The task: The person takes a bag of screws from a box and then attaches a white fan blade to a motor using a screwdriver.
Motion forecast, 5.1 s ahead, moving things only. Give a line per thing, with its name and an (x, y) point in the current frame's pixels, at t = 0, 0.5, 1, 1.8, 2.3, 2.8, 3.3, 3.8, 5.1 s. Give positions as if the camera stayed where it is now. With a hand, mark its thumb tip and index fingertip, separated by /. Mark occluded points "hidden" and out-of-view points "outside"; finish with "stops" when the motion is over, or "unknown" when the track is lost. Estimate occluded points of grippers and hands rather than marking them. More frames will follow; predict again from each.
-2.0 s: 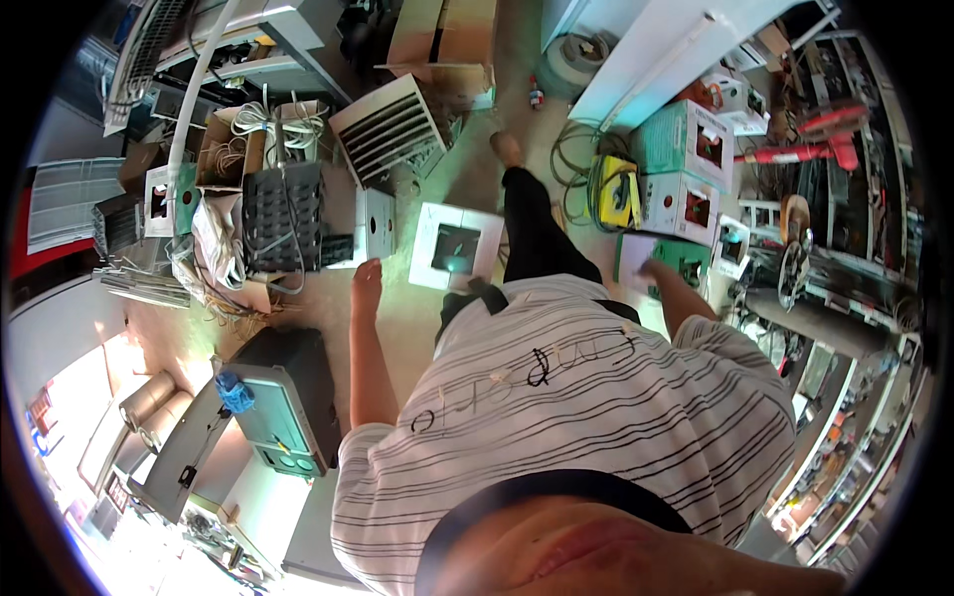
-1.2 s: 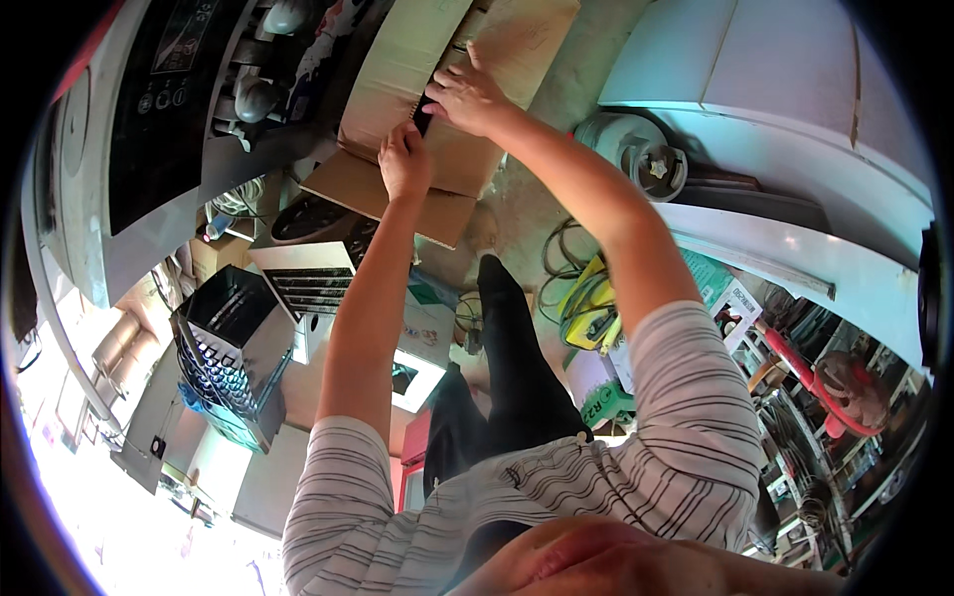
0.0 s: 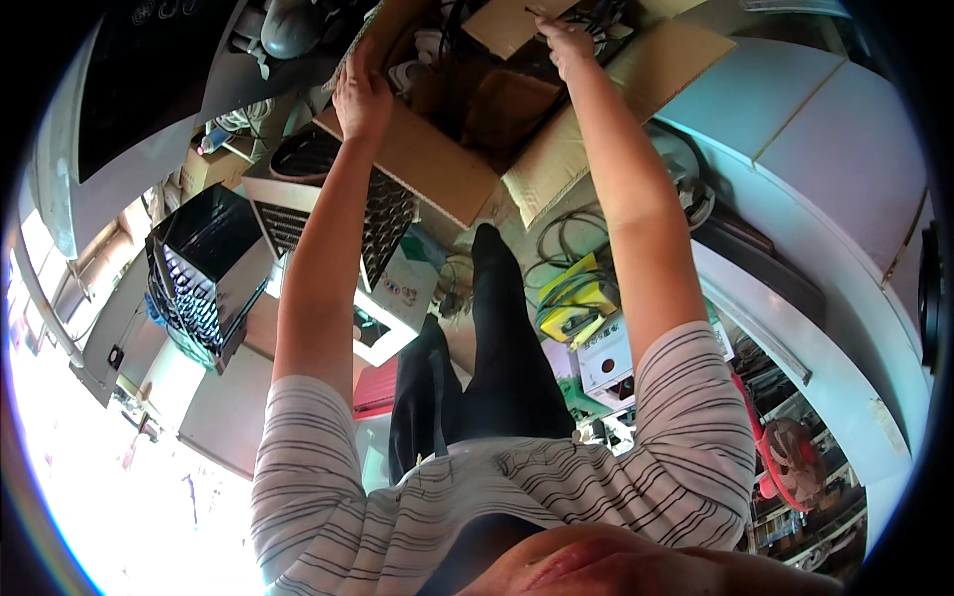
large brown cardboard box with flaps: (484, 89) (480, 90) (485, 99) (511, 84) (511, 84) (515, 89) (479, 84) (477, 85) (483, 114)
flat cardboard strip: (510, 22) (694, 85) (674, 82) (680, 71) (711, 52) hidden hidden hidden hidden
left hand: (372, 73)/(368, 39) (368, 81)/(360, 48) (392, 70)/(386, 39) (500, 69)/(499, 48) (508, 88)/(522, 71) (464, 52)/(457, 29) (385, 37)/(389, 10) (373, 28)/(376, 11) (436, 50)/(456, 41)
right hand: (539, 21)/(539, 21) (668, 101)/(674, 96) (669, 104)/(670, 105) (673, 108)/(685, 101) (556, 21)/outside (566, 72)/(563, 60) (531, 42)/(525, 18) (494, 72)/(475, 44) (509, 53)/(493, 42)

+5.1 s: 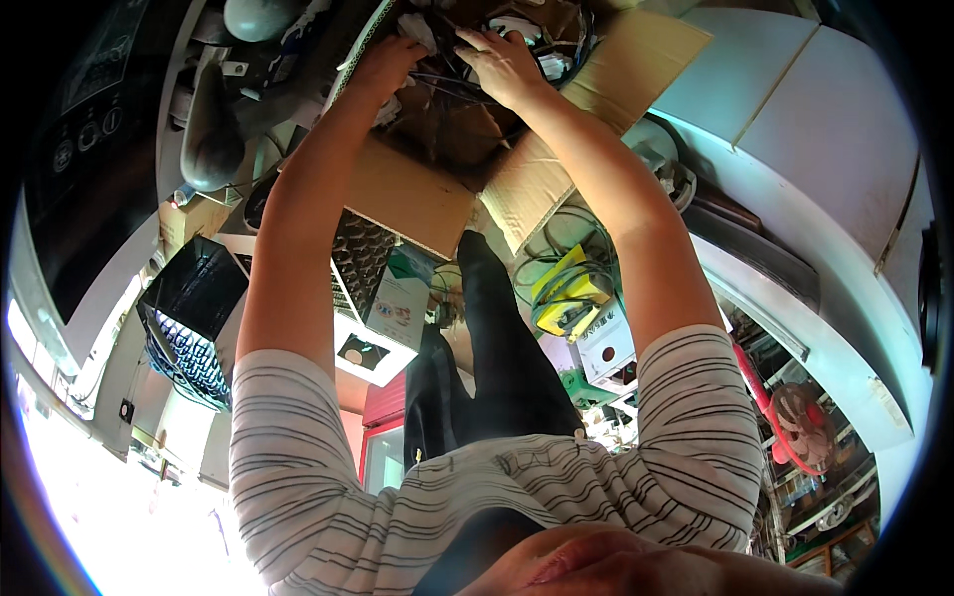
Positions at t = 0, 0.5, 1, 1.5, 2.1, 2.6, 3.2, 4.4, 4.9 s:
small white motor with black cord: (416, 33) (367, 54) (375, 104) (350, 123) (424, 99) (515, 93) (510, 106) stops
small clear bag of metal nuts and screws: hidden hidden hidden hidden (538, 92) (592, 102) (508, 149) (326, 125) (327, 129)
left hand: (402, 62)/(422, 51) (354, 103)/(360, 97) (354, 141)/(354, 136) (334, 158)/(330, 141) (411, 107)/(402, 114) (549, 127)/(541, 119) (479, 112)/(515, 128) (322, 103)/(325, 104) (321, 104)/(331, 102)
right hand: (480, 60)/(461, 49) (462, 60)/(464, 56) (423, 30)/(425, 24) (439, 35)/(452, 35) (554, 77)/(539, 93) (625, 99)/(612, 122) (517, 139)/(512, 143) (404, 88)/(415, 85) (377, 88)/(376, 100)

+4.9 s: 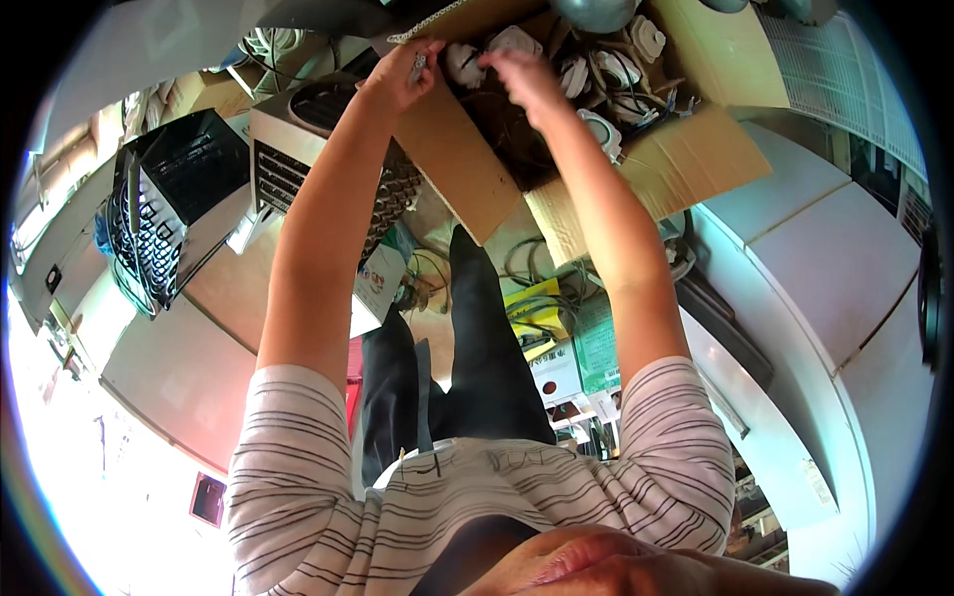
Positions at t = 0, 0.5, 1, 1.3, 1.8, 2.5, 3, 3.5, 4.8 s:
small clear bag of metal nuts and screws: (419, 64) (422, 69) (411, 81) (428, 131) (459, 306) (362, 449) (312, 526) (327, 527) (599, 537)
left hand: (430, 38)/(437, 42) (428, 36)/(435, 42) (420, 48)/(429, 53) (436, 98)/(445, 103) (456, 289)/(464, 273) (301, 452)/(343, 426) (228, 505)/(291, 519) (308, 526)/(333, 523) (612, 537)/(615, 522)
right hand: (496, 53)/(484, 63) (610, 43)/(598, 45) (554, 83)/(549, 86) (493, 193)/(496, 171) (483, 294)/(483, 287) (419, 462)/(415, 430) (346, 547)/(343, 528) (334, 536)/(342, 536) (598, 543)/(597, 539)

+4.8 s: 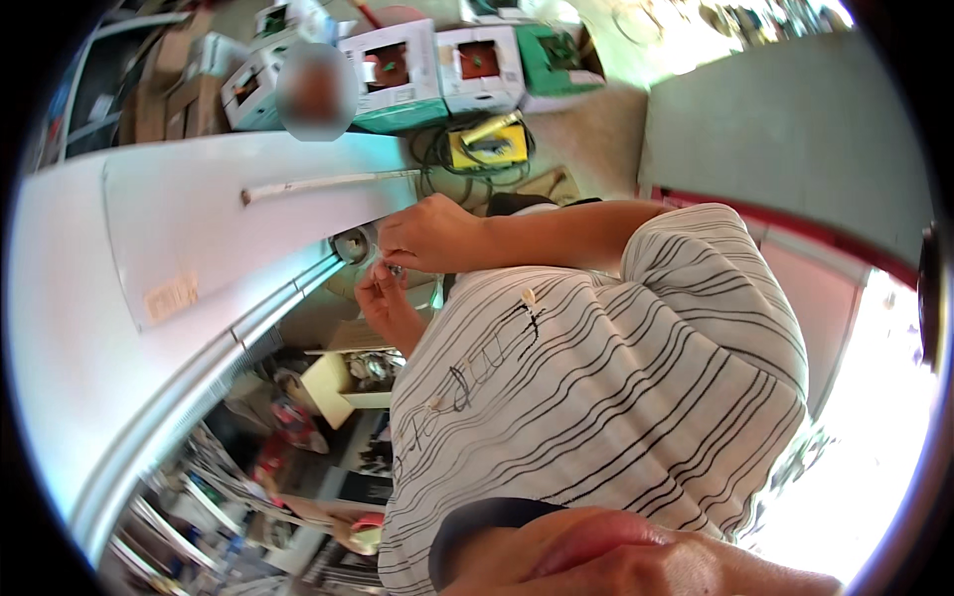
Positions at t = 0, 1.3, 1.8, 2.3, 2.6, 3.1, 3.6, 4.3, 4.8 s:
small clear bag of metal nuts and screws: (395, 270) hidden outside outside outside outside hidden hidden hidden
left hand: (377, 271)/(379, 265) (691, 30)/(684, 32) outside outside unknown
right hand: (394, 259)/(396, 250) (694, 33)/(704, 40) outside outside unknown

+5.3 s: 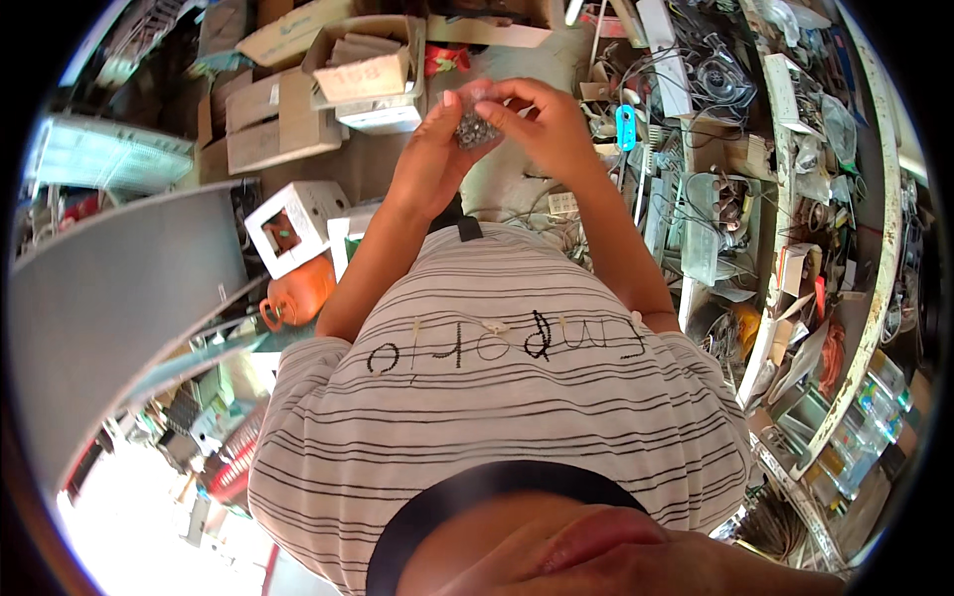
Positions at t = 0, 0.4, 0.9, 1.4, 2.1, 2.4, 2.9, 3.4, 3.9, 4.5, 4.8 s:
small clear bag of metal nuts and screws: (477, 122) (457, 24) outside outside outside outside outside outside outside outside outside
left hand: (445, 91)/(486, 88) (469, 30)/(469, 25) outside outside outside outside outside outside outside outside outside
right hand: (489, 109)/(489, 98) (479, 19)/(480, 16) outside outside outside outside outside outside outside outside outside

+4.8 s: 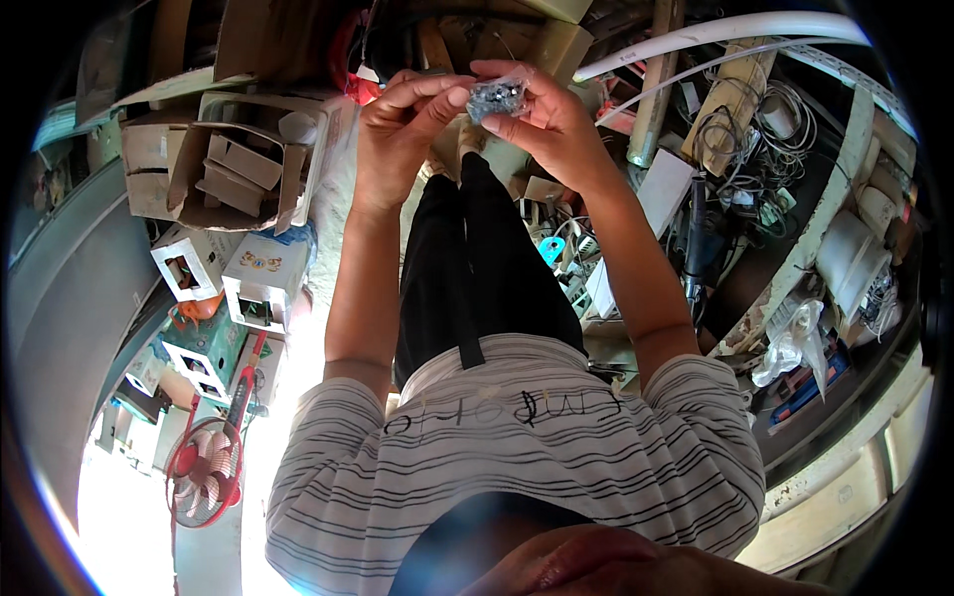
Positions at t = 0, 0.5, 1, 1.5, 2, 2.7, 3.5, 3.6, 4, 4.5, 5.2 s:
small clear bag of metal nuts and screws: (496, 97) (516, 122) (521, 75) (506, 57) hidden hidden hidden hidden hidden hidden hidden
small translucent bag of washers: hidden hidden hidden hidden hidden (484, 24) (459, 23) (457, 22) (458, 35) (473, 41) (472, 46)
left hand: (460, 93)/(464, 78) (493, 117)/(496, 103) (429, 103)/(435, 105) (423, 113)/(430, 120) (449, 122)/(457, 128) (467, 33)/(468, 41) (447, 41)/(455, 38) (442, 42)/(449, 48) (453, 49)/(458, 56) (458, 55)/(462, 60) (471, 52)/(467, 51)
right hand: (488, 121)/(477, 70) (488, 125)/(499, 108) (525, 77)/(523, 75) (511, 60)/(509, 53) (515, 34)/(517, 31) (506, 20)/(505, 20) (496, 27)/(483, 14) (495, 30)/(480, 18) (484, 50)/(476, 36) (495, 53)/(497, 45) (523, 40)/(523, 34)

